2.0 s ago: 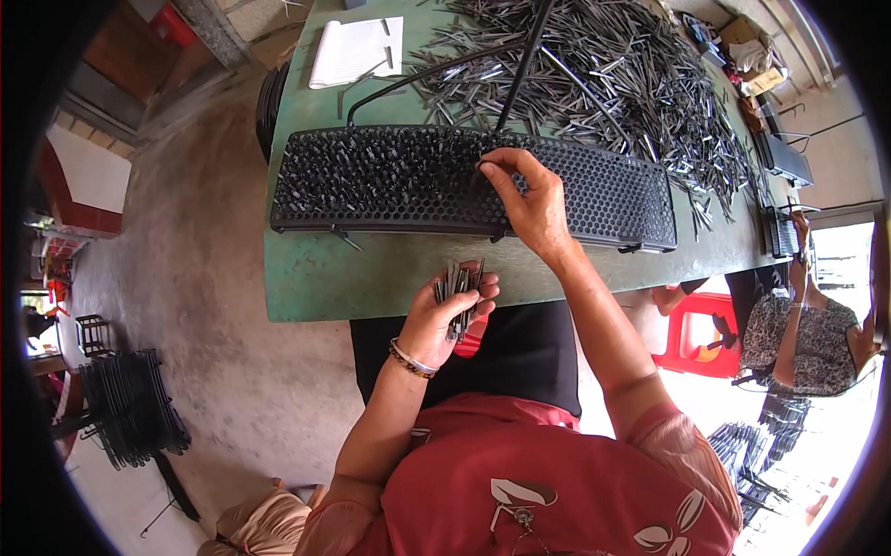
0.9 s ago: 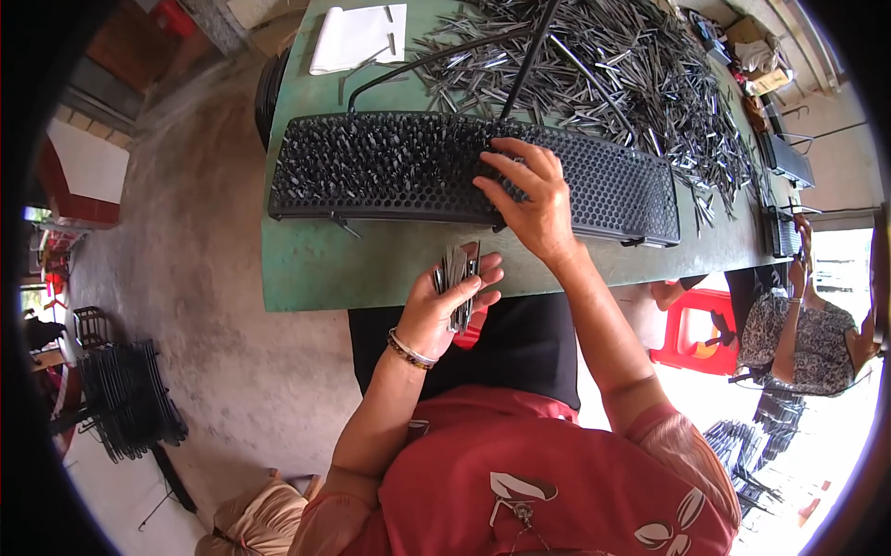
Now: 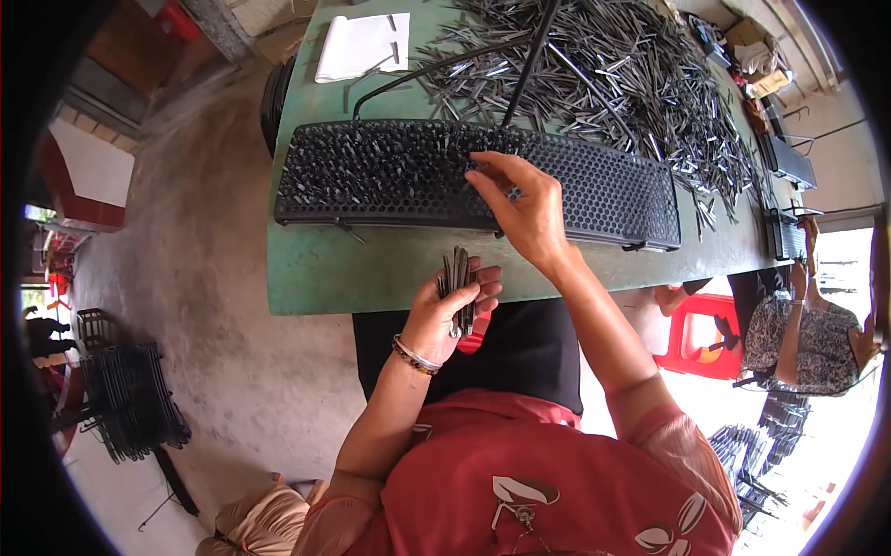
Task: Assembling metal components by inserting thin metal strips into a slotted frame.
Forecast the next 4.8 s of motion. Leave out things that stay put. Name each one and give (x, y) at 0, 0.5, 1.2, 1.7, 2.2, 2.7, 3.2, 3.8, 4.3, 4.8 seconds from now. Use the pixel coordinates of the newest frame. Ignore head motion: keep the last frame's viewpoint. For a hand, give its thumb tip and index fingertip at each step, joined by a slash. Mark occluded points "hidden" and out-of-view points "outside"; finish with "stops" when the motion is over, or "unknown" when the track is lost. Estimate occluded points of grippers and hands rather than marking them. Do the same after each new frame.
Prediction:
bundle of thin metal strips: (458, 286) (455, 285) (454, 275) (456, 260) (442, 259) (438, 269) (430, 269) (458, 263) (438, 292) (441, 295)
left hand: (473, 284)/(478, 262) (466, 278)/(477, 259) (455, 264)/(473, 260) (457, 263)/(470, 254) (450, 260)/(460, 261) (446, 273)/(454, 272) (435, 270)/(445, 272) (458, 272)/(467, 276) (436, 273)/(451, 274) (441, 277)/(456, 279)
right hand: (477, 182)/(480, 157) (463, 187)/(459, 167) (464, 239)/(464, 244) (470, 242)/(470, 244) (471, 241)/(472, 246) (459, 255)/(458, 256) (457, 257)/(457, 259) (476, 254)/(474, 252) (480, 193)/(481, 179) (444, 183)/(446, 165)

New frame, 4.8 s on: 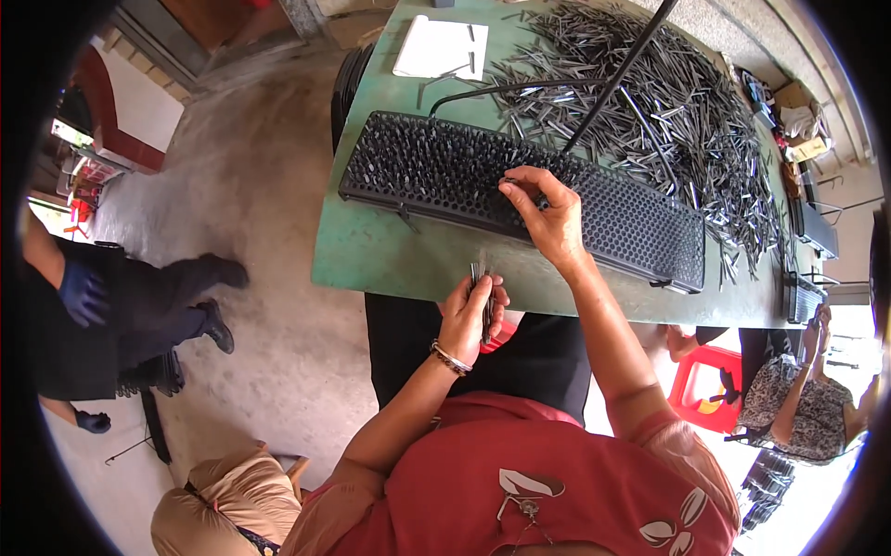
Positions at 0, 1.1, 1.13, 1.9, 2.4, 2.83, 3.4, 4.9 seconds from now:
bundle of thin metal strips: (482, 295) (477, 287) (476, 287) (485, 287) (490, 287) (491, 287) (492, 289) (460, 284)
left hand: (485, 278)/(498, 283) (479, 273)/(496, 275) (478, 273)/(496, 275) (484, 274)/(503, 274) (492, 279)/(511, 282) (493, 280)/(512, 282) (495, 282)/(515, 283) (468, 269)/(483, 269)
right hand: (507, 192)/(512, 177) (508, 215)/(512, 201) (510, 220)/(514, 206) (535, 212)/(537, 198) (528, 201)/(530, 183) (526, 205)/(525, 186) (526, 206)/(526, 189) (499, 224)/(502, 231)

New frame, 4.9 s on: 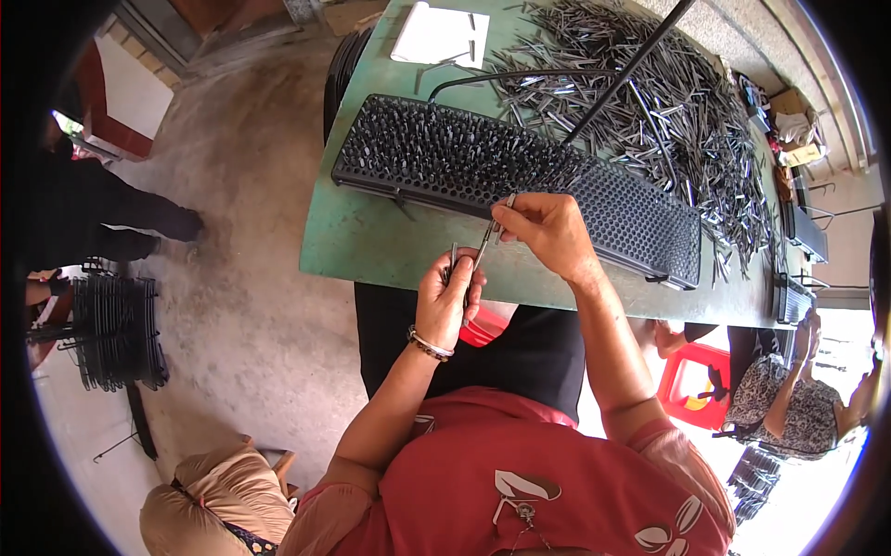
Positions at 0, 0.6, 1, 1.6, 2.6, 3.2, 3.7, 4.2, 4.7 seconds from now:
bundle of thin metal strips: (457, 274) (457, 273) (457, 273) (457, 275) (454, 273) (461, 286) (462, 294) (460, 275) (465, 300)
few thin metal strips: (491, 232) (506, 175) (488, 171) (478, 171) hidden hidden hidden hidden hidden
left hand: (465, 258)/(481, 259) (467, 262)/(481, 260) (467, 264)/(482, 264) (471, 265)/(484, 264) (467, 262)/(478, 264) (474, 272)/(486, 263) (473, 282)/(482, 258) (480, 282)/(465, 232) (474, 288)/(488, 266)
right hand: (499, 213)/(501, 221) (503, 169)/(507, 167) (484, 171)/(490, 163) (474, 184)/(480, 158) (480, 191)/(483, 171) (499, 192)/(502, 171) (492, 185)/(493, 164) (473, 254)/(470, 251) (514, 186)/(519, 170)

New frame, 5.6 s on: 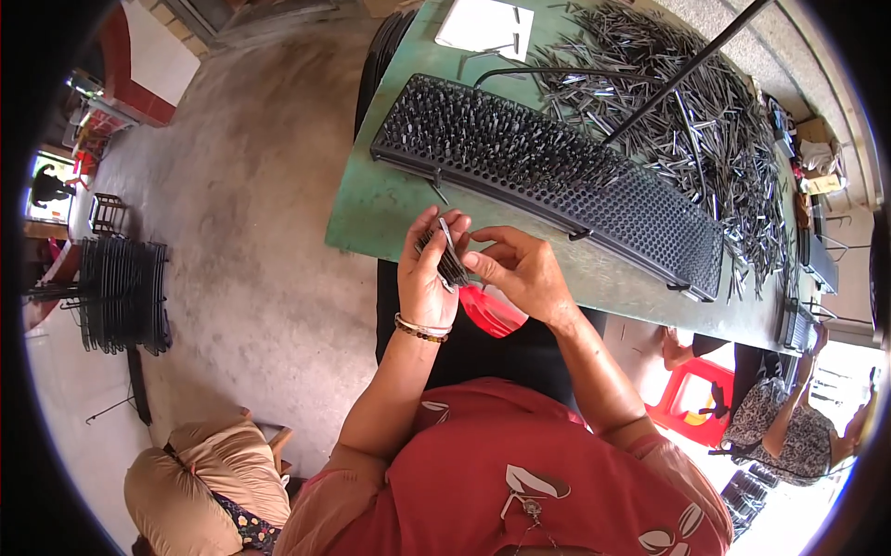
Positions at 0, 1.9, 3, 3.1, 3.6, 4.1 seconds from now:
bundle of thin metal strips: (444, 256) (503, 266) (517, 275) (517, 274) (502, 263) (522, 250)
left hand: (440, 233)/(438, 210) (500, 254)/(516, 256) (527, 274)/(538, 271) (526, 273)/(537, 268) (516, 266)/(529, 261) (533, 260)/(544, 257)
right hand: (470, 261)/(474, 244) (528, 259)/(533, 246) (581, 175)/(589, 159) (579, 177)/(586, 163) (563, 179)/(568, 169) (551, 239)/(553, 231)

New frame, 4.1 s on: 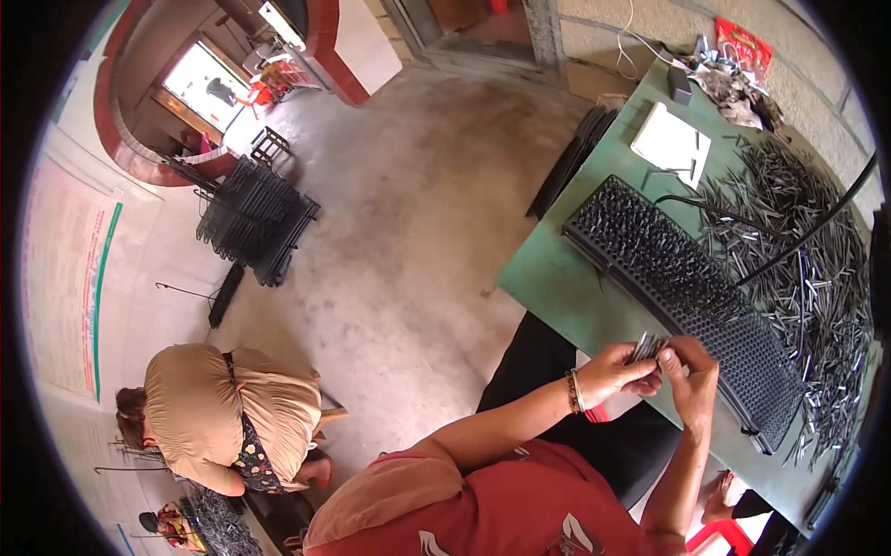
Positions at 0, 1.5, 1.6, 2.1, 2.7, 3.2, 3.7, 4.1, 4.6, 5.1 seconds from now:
bundle of thin metal strips: (646, 352) (638, 369) (639, 369) (637, 370) (645, 371) (640, 366) (635, 354) (639, 357) (640, 362) (635, 352)
few thin metal strips: hidden hidden hidden hidden hidden hidden (689, 339) (668, 358) (703, 321) (665, 366)
left hand: (652, 362)/(660, 365) (647, 377)/(655, 379) (646, 377)/(654, 379) (644, 379)/(654, 381) (650, 380)/(661, 383) (649, 372)/(659, 377) (649, 355)/(658, 359) (654, 364)/(659, 366) (653, 370)/(660, 374) (655, 361)/(658, 361)
right hand: (672, 350)/(675, 345) (718, 316)/(724, 308) (716, 316)/(721, 308) (706, 319)/(713, 309) (713, 323)/(721, 308) (669, 364)/(668, 361) (706, 331)/(703, 327) (677, 349)/(674, 342) (713, 317)/(718, 309) (675, 351)/(676, 347)

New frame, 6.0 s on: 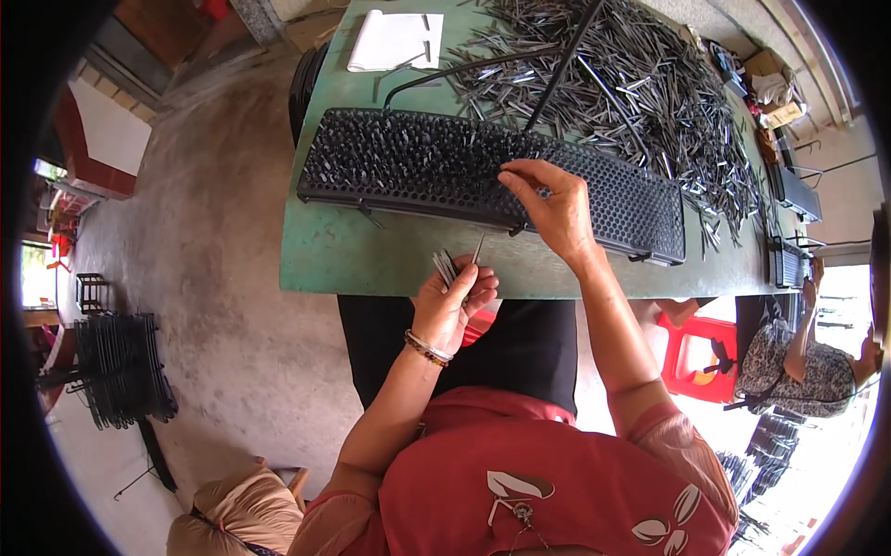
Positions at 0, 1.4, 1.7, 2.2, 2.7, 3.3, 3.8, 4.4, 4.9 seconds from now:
left hand: (470, 268)/(476, 264) (474, 273)/(484, 264) (477, 275)/(486, 265) (477, 274)/(487, 265) (475, 267)/(488, 255) (475, 280)/(492, 270) (478, 279)/(495, 272) (470, 273)/(494, 275) (470, 269)/(491, 264)
right hand: (509, 180)/(512, 169) (502, 191)/(501, 176) (502, 190)/(502, 175) (508, 187)/(509, 171) (487, 241)/(484, 231) (492, 180)/(496, 162) (479, 192)/(480, 175) (469, 258)/(472, 255) (496, 188)/(499, 173)

